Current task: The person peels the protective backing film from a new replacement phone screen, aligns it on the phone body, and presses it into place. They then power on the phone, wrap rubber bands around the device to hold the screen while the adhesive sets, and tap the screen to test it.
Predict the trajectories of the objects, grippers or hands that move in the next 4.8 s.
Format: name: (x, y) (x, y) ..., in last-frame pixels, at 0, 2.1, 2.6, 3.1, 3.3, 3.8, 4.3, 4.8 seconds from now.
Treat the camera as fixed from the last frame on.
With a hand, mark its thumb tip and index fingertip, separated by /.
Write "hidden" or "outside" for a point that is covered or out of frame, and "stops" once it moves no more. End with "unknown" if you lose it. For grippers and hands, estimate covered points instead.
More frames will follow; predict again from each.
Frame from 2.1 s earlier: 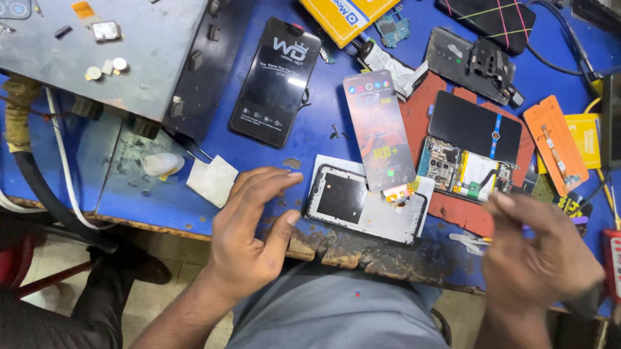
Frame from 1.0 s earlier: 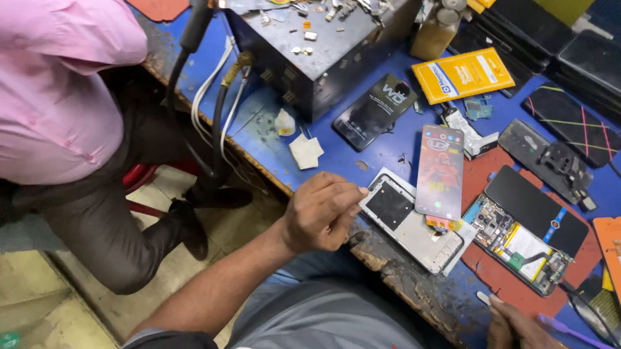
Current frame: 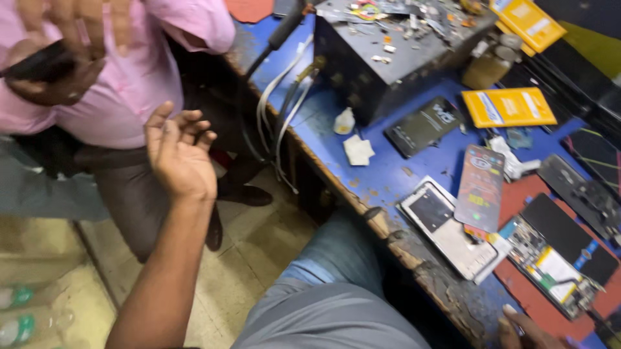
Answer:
white cleaning wipe: hidden hidden hidden (219, 183) (286, 215) (399, 239) (437, 283) (472, 243)
silver tweezers: hidden outside outside outside outside (493, 324) outside outside
right hand: (505, 305)/(505, 300) outside outside unknown

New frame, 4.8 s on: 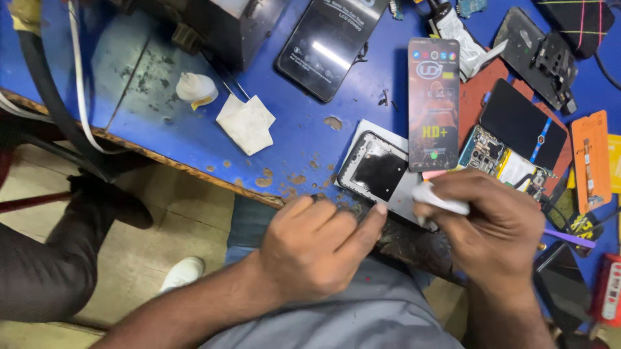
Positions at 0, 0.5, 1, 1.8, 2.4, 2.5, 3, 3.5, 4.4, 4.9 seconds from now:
white cleaning wipe: (437, 201) (370, 169) (364, 169) (363, 168) (362, 167) (364, 168) (475, 186) (412, 215) (389, 165) (365, 159)
left hand: (365, 238)/(376, 209) (385, 220)/(365, 184) (384, 221)/(364, 185) (383, 222)/(362, 190) (383, 223)/(363, 187) (383, 223)/(364, 186) (379, 225)/(370, 169) (394, 212)/(388, 190) (380, 217)/(369, 174) (376, 217)/(362, 187)
right hand: (424, 210)/(432, 197) (376, 185)/(366, 159) (375, 192)/(364, 162) (368, 189)/(361, 161) (368, 187)/(360, 162) (375, 186)/(368, 163) (478, 191)/(471, 185) (409, 224)/(409, 206) (394, 185)/(393, 167) (372, 184)/(363, 157)

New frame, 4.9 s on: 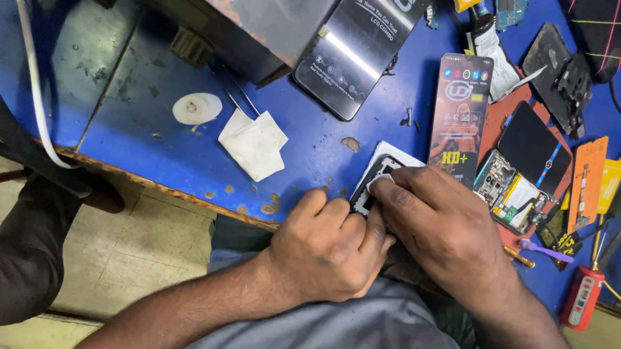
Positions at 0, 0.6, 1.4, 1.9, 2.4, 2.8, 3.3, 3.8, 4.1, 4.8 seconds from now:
replacement phone screen with HD+ print: (460, 120) (460, 120) (460, 120) (460, 120) (460, 120) (460, 120) (460, 120) (460, 120) (453, 111) (568, 293)
white cleaning wipe: (379, 182) (379, 183) (377, 182) (378, 182) (377, 179) (490, 202) (464, 239) (336, 180) (282, 89) (282, 89)
left hand: (385, 243)/(372, 210) (385, 242)/(368, 216) (385, 241)/(358, 236) (385, 242)/(364, 224) (384, 241)/(358, 234) (386, 249)/(381, 203) (388, 254)/(406, 234) (329, 192)/(343, 191) (303, 142)/(320, 101) (429, 243)/(458, 222)
right hand: (384, 210)/(378, 182) (382, 213)/(377, 183) (380, 214)/(375, 182) (380, 211)/(376, 182) (379, 210)/(376, 181) (488, 201)/(495, 197) (475, 247)/(461, 230) (458, 192)/(488, 174) (415, 141)/(495, 89) (518, 311)/(586, 241)

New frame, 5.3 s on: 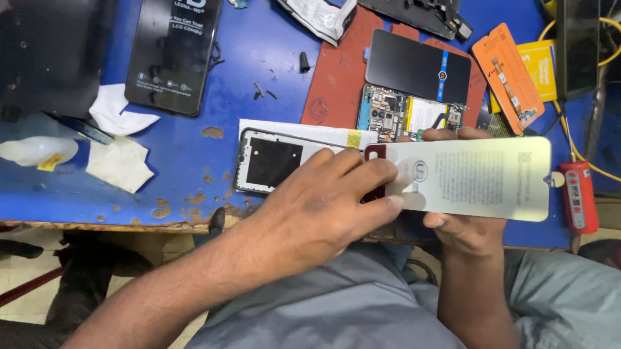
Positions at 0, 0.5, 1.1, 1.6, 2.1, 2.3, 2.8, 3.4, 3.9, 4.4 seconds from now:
replacement phone screen with HD+ print: (458, 178) (449, 157) (444, 137) (394, 104) (388, 93) (391, 93) (399, 93) (394, 83) (389, 88) (383, 91)
small thin metal blade: (447, 201) (447, 201) (447, 201) (447, 201) (447, 201) (448, 224) (435, 156) (406, 149) (404, 148) (399, 159)
left hand: (376, 221)/(391, 206) (377, 205)/(378, 199) (373, 163)/(375, 120) (352, 156)/(344, 140) (352, 148)/(345, 134) (355, 148)/(350, 129) (358, 146)/(354, 126) (355, 140)/(352, 120) (354, 141)/(351, 121) (363, 137)/(353, 123)
right hand: (432, 220)/(466, 137) (435, 207)/(432, 114) (424, 197)/(424, 110) (441, 201)/(444, 186) (434, 227)/(444, 217) (434, 243)/(444, 229) (414, 167)/(419, 157) (394, 161)/(398, 148) (397, 158)/(399, 146) (388, 162)/(397, 158)

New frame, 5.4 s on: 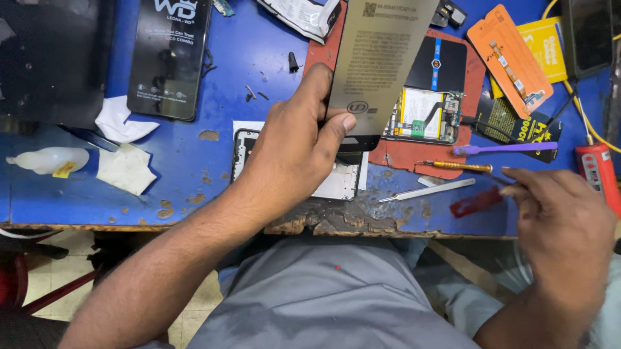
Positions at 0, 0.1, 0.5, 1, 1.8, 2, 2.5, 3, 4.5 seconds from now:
replacement phone screen with HD+ print: (376, 63) (377, 62) (370, 59) (366, 61) (360, 63) (359, 61) (361, 61) (378, 58) (416, 188)
red protective backing film: (476, 203) (485, 189) (467, 169) (464, 168) stops
small thin metal blade: (499, 178) (510, 167) (487, 155) (411, 173) (345, 158) (342, 159) (341, 162) (394, 176) hidden
left hand: (348, 116)/(330, 103) (349, 113)/(331, 101) (343, 112)/(329, 100) (339, 112)/(331, 90) (338, 108)/(329, 81) (337, 109)/(329, 84) (339, 107)/(326, 88) (347, 111)/(332, 92) (320, 159)/(333, 130)
right hand: (511, 184)/(515, 171) (513, 174)/(515, 166) (495, 166)/(506, 145) (429, 179)/(434, 169) (365, 167)/(364, 154) (361, 169)/(363, 155) (344, 168)/(356, 164) (393, 183)/(403, 179) (371, 219)/(412, 144)

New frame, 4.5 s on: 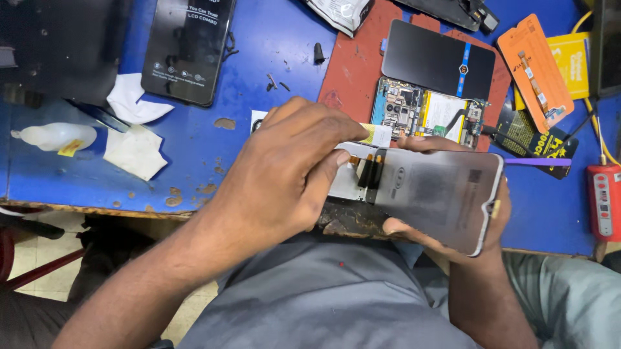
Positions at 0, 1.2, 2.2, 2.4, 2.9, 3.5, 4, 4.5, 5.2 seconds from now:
replacement phone screen with HD+ print: (437, 196) (315, 168) (315, 165) (315, 165) (319, 172) (348, 174) (336, 172) (344, 169) (361, 166)
phone body with black and silver frame: (325, 165) (325, 165) (325, 165) (325, 165) (315, 173) (347, 187) (340, 186) (342, 185) (358, 186)
left hand: (344, 159)/(362, 130) (285, 210)/(295, 127) (292, 193)/(298, 110) (289, 183)/(274, 90) (275, 174)/(277, 110) (301, 180)/(282, 136) (319, 167)/(313, 141) (338, 159)/(333, 133) (354, 152)/(350, 108)
right hand: (387, 223)/(436, 150) (354, 209)/(388, 158) (365, 212)/(361, 173) (362, 210)/(365, 175) (357, 198)/(375, 172) (388, 196)/(394, 179) (372, 210)/(403, 165) (374, 204)/(408, 152) (377, 202)/(380, 159)

